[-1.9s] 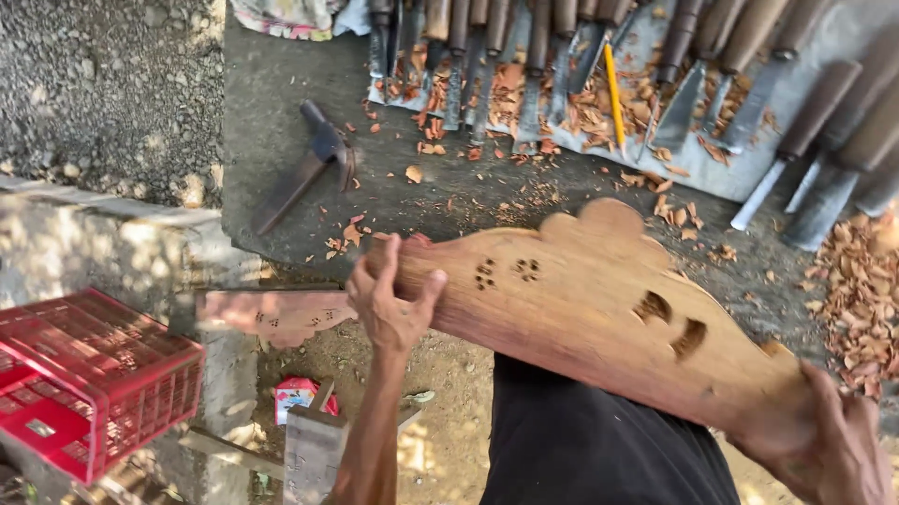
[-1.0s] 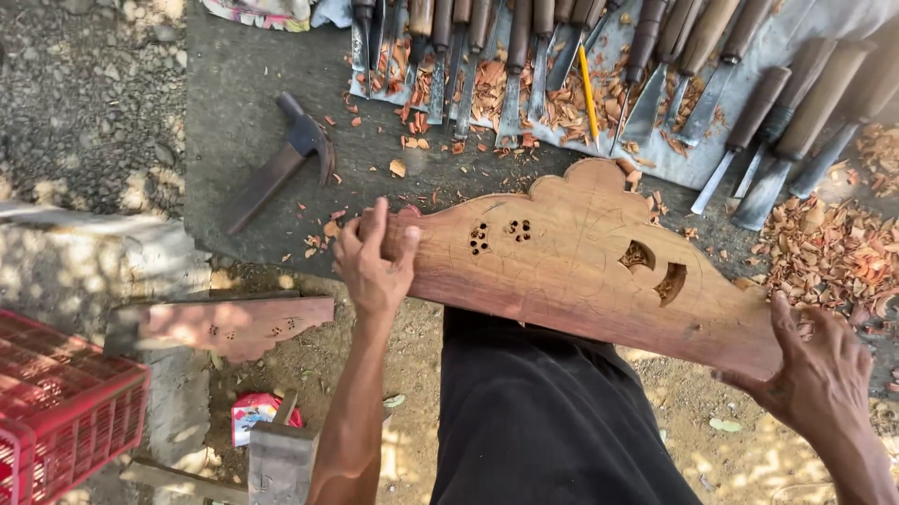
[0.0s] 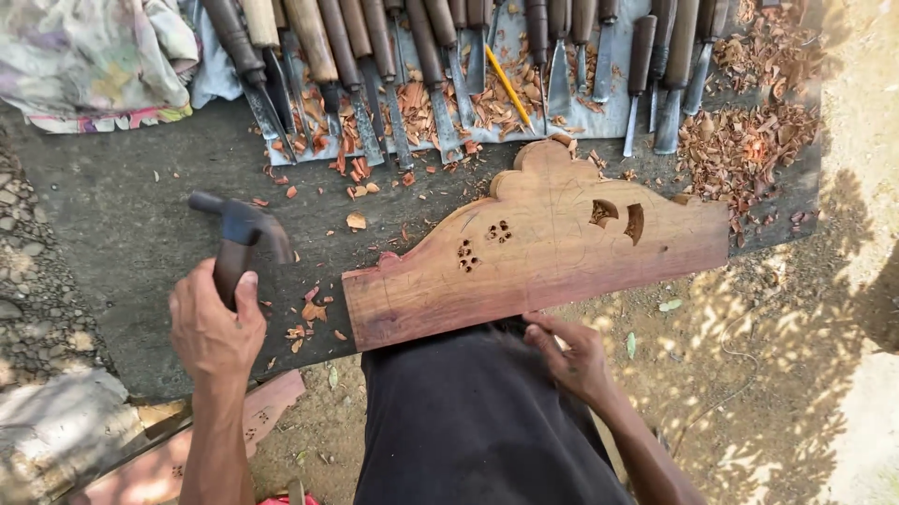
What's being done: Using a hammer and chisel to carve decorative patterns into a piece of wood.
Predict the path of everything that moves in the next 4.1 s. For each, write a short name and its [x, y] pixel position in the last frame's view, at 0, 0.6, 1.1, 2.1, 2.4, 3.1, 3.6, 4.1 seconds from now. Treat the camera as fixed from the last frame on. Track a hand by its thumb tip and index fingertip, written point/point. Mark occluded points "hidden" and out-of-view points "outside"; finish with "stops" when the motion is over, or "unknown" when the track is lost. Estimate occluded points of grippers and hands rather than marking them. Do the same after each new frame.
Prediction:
claw hammer: [235, 252] [199, 260] [191, 264] [209, 267] [226, 258] [326, 198] [625, 148] [682, 179]
dark-handled flat chisel: [636, 84] [636, 84] [636, 84] [655, 82] [604, 205] [586, 179] [567, 198] hidden
left hand: [251, 275]/[217, 265] [243, 246]/[238, 260] [225, 261]/[221, 272] [267, 250]/[244, 242] [280, 238]/[233, 214] [385, 227]/[379, 185] [665, 192]/[693, 129] [711, 187]/[739, 160]
right hand: [532, 332]/[525, 320] [561, 412]/[537, 406] unknown

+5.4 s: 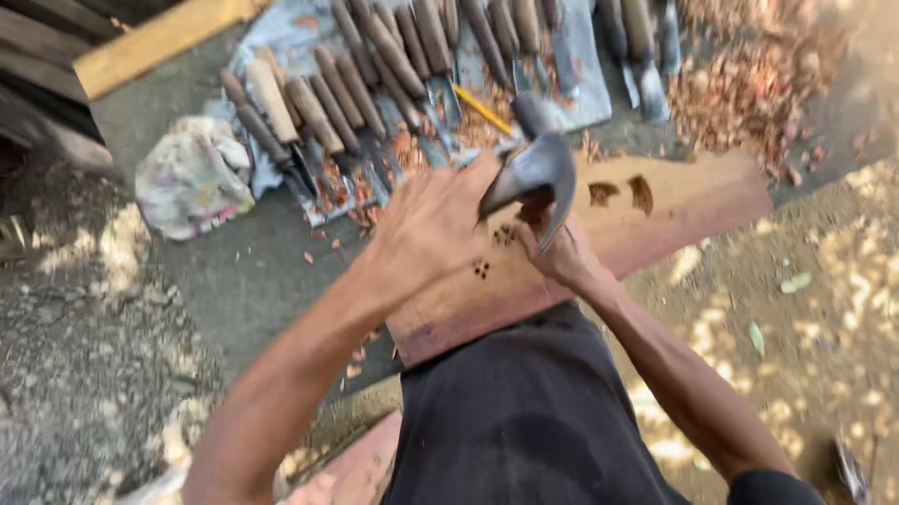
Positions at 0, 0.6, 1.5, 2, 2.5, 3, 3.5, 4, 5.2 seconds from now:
claw hammer: [506, 189] [387, 286] [537, 199] [472, 232] [501, 222] [535, 216] [421, 233] [285, 315] [353, 88]
dark-handled flat chisel: [534, 213] [522, 194] [525, 175] [527, 164] [501, 167] [478, 169] [456, 171] [564, 209] [496, 239]
left hand: [477, 203]/[484, 162] [392, 303]/[374, 303] [488, 247]/[500, 196] [454, 265]/[447, 238] [477, 263]/[483, 224] [523, 223]/[527, 184] [418, 273]/[413, 251] [313, 318]/[303, 316] [350, 111]/[368, 31]
right hand: [507, 220]/[522, 204] [494, 224]/[506, 204] [507, 241]/[511, 229] [498, 226]/[499, 215] [507, 233]/[513, 195] [518, 239]/[525, 211] [484, 224]/[481, 197] [517, 214]/[535, 212] [460, 205]/[473, 210]

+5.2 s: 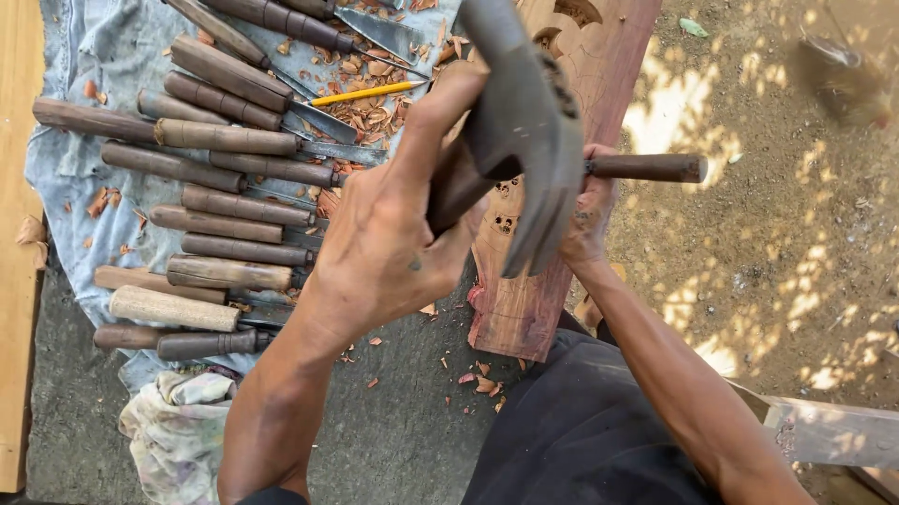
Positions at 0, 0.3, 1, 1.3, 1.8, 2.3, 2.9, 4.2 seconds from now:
claw hammer: [478, 161] [624, 119] [651, 108] [612, 118] [804, 87] [588, 149] [615, 140] [695, 128]
left hand: [475, 190]/[461, 64] [574, 156]/[642, 19] [682, 109]/[765, 74] [642, 102]/[732, 84] [636, 79]/[767, 24] [537, 160]/[641, 73] [615, 198]/[660, 65] [616, 132]/[822, 35]
right hand: [548, 166]/[568, 158] [551, 154]/[560, 147] [538, 172]/[554, 154] [524, 175]/[543, 151] [504, 183]/[526, 151] [511, 178]/[517, 161] [507, 205]/[519, 191] [521, 202]/[537, 170]

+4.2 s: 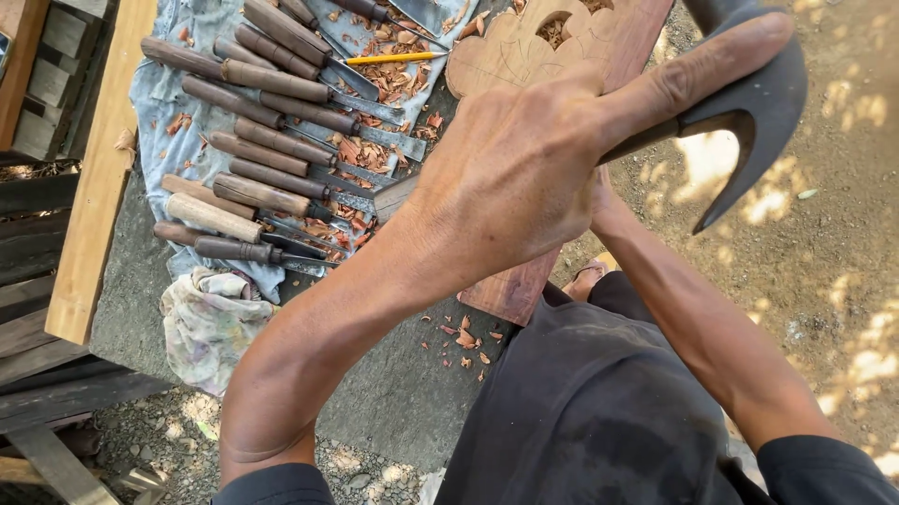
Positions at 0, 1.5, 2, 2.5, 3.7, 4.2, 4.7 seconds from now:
claw hammer: [653, 129] [358, 176] [592, 84] [444, 162] [511, 199] [524, 228] [550, 233]
left hand: [594, 126]/[748, 48] [629, 87]/outside [541, 102]/[633, 3] [659, 91]/[819, 5] [485, 194]/[548, 154] [480, 196]/[552, 184] [487, 187]/[590, 191]
right hand: [549, 183]/[569, 151] [497, 144]/[510, 108] [503, 143]/[520, 102] [501, 173]/[512, 136] [545, 176]/[547, 158] [562, 194]/[559, 175] [569, 193]/[563, 171]

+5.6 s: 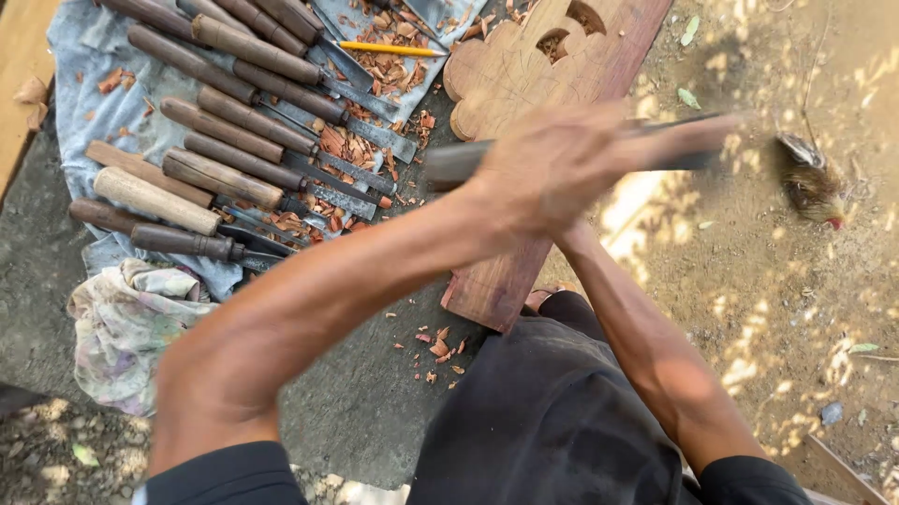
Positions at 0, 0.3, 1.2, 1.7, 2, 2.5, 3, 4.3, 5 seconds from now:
claw hammer: [618, 151] [561, 142] [530, 270] [559, 297] [566, 291] [558, 293] [660, 378] [630, 311] [637, 352]
dark-handled flat chisel: hidden hidden [613, 117] [619, 80] outside [684, 269] [574, 259] [580, 255] [566, 248]
left hand: [635, 146]/[741, 117] [731, 88]/[817, 48] [536, 277]/[517, 224] [581, 303]/[566, 262] [572, 303]/[569, 257] [576, 295]/[541, 280] [668, 354]/[620, 372] [645, 303]/[622, 315] [640, 307]/[641, 312]
right hand: [544, 182]/[538, 166] [541, 161]/[541, 146] [586, 88]/[577, 128] [603, 32]/[617, 68] outside [714, 309]/[671, 301] [612, 297]/[586, 284] [562, 280]/[580, 258] [551, 279]/[572, 254]

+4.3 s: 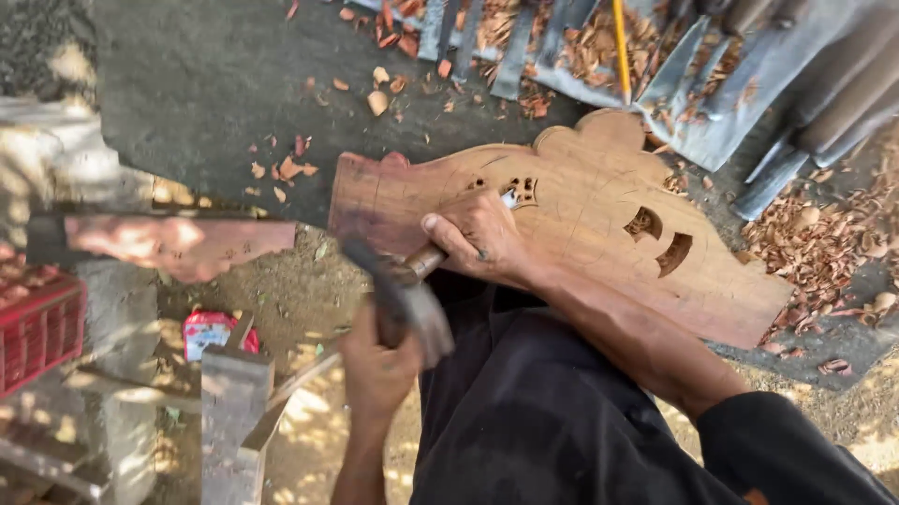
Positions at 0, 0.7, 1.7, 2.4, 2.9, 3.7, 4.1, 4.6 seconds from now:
claw hammer: [393, 306] [349, 320] [310, 304] [297, 325] [394, 301] [383, 276] [400, 185] [415, 173]
dark-handled flat chisel: [449, 241] [456, 226] [433, 251] [443, 236] [434, 235] [445, 207] [674, 129] [678, 164]
left hand: [405, 317]/[388, 299] [400, 316]/[393, 319] [346, 301]/[334, 293] [349, 325]/[331, 325] [385, 308]/[379, 290] [389, 281]/[377, 280] [417, 200]/[398, 190] [434, 191]/[411, 182]
right hand: [420, 223]/[446, 243] [420, 212]/[449, 236] [377, 290]/[416, 271] [394, 252]/[426, 254] [414, 220]/[441, 238] [404, 202]/[433, 226] [760, 79]/[674, 117] [731, 126]/[671, 139]

